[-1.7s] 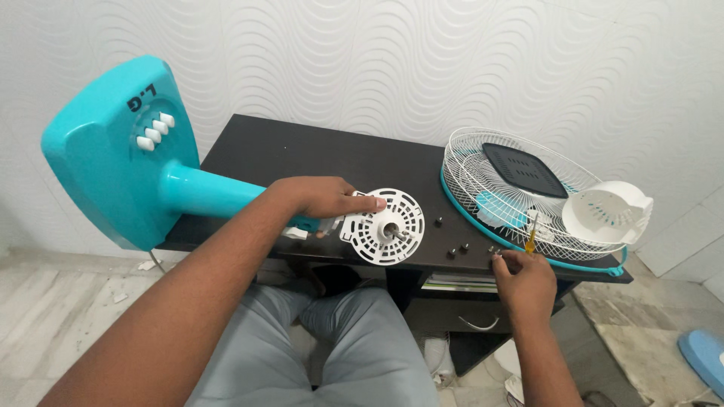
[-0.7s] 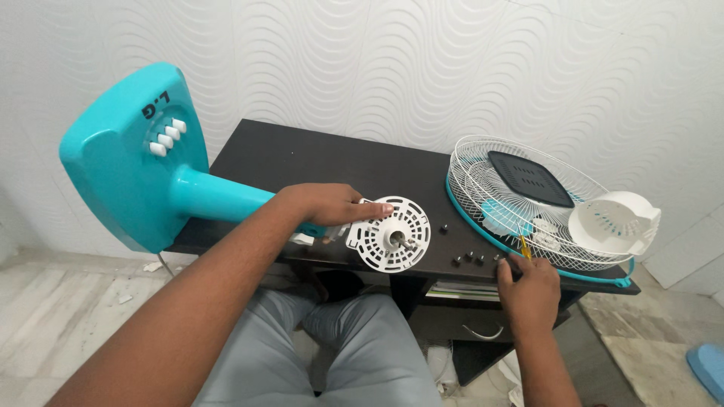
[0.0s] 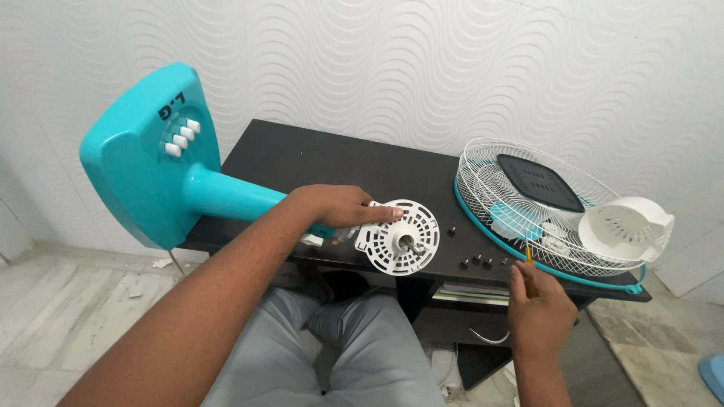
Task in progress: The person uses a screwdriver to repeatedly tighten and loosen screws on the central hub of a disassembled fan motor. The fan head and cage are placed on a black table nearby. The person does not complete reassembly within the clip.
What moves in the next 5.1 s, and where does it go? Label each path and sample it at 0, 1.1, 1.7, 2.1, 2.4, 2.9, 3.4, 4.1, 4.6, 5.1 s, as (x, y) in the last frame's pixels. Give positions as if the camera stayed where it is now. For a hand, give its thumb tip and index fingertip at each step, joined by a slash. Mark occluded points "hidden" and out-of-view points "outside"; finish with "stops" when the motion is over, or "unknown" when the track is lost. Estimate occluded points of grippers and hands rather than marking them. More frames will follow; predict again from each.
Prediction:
yellow-handled screwdriver: (528, 259) (435, 202) (424, 204) (426, 201) (428, 202) (426, 202) (432, 203) (426, 201) stops
right hand: (515, 272)/(521, 267) (419, 224)/(424, 217) (413, 230)/(417, 222) (418, 232)/(419, 220) (418, 232)/(421, 223) (415, 232)/(419, 222) (415, 233)/(422, 224) stops

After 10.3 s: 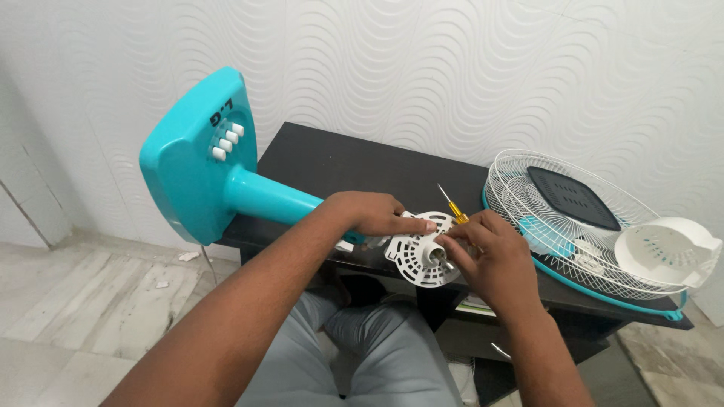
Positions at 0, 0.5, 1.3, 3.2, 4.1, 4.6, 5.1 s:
right hand: (442, 244)/(453, 237) (443, 241)/(452, 234) (444, 242)/(446, 231) outside outside unknown

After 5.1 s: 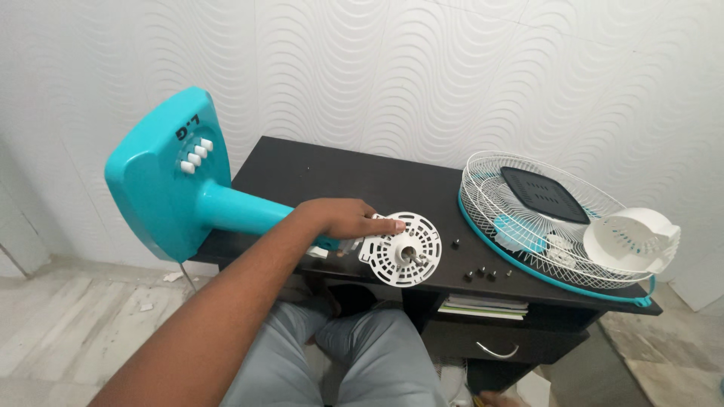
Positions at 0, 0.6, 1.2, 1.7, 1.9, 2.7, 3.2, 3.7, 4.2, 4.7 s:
yellow-handled screwdriver: hidden (453, 249) (444, 249) (437, 250) (439, 254) (440, 253) (437, 250) stops
right hand: (473, 391)/(482, 386) (452, 256)/(463, 246) (443, 260)/(453, 244) (432, 264)/(444, 242) (431, 259)/(452, 256) (439, 266)/(445, 248) (438, 271)/(442, 249) (439, 270)/(443, 251) (434, 267)/(441, 248) (430, 263)/(440, 249)

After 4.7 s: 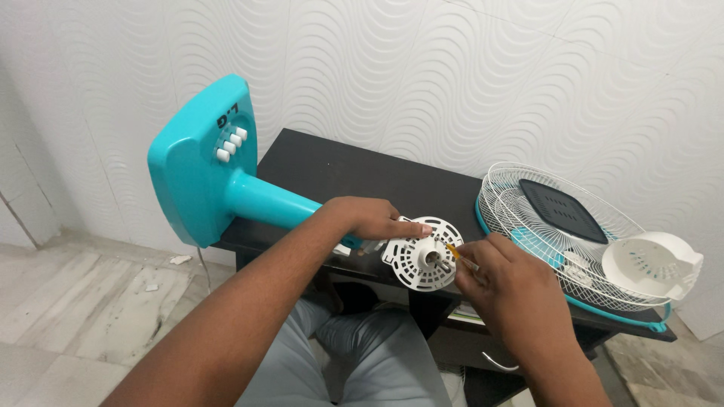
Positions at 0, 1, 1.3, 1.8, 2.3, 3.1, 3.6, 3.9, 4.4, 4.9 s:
teal table fan body with white motor cover: (258, 200) (258, 199) (255, 199) (255, 215) (256, 217) (265, 215) (268, 211) stops
left hand: (429, 236)/(392, 224) (429, 237)/(390, 226) (429, 237)/(391, 225) (430, 242)/(387, 214) (427, 248)/(387, 213) stops
right hand: (455, 268)/(466, 255) (459, 262)/(479, 272) (461, 271)/(479, 268) (461, 277)/(477, 267) (460, 273)/(464, 264) (460, 268)/(473, 261) (463, 266)/(474, 267) (463, 270)/(472, 265) (461, 270)/(479, 263) (467, 262)/(469, 262)

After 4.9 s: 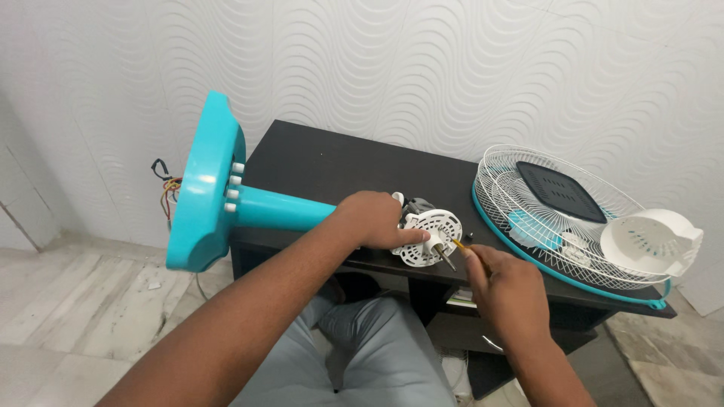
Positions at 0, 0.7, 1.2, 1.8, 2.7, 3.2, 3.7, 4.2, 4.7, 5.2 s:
right hand: (468, 253)/(470, 252) (469, 249)/(465, 255) (462, 260)/(472, 257) (463, 261)/(470, 251) (468, 251)/(470, 260) (464, 274)/(470, 253) (461, 270)/(476, 260) (470, 262)/(455, 273) (461, 280)/(471, 266) (467, 275)/(481, 267)

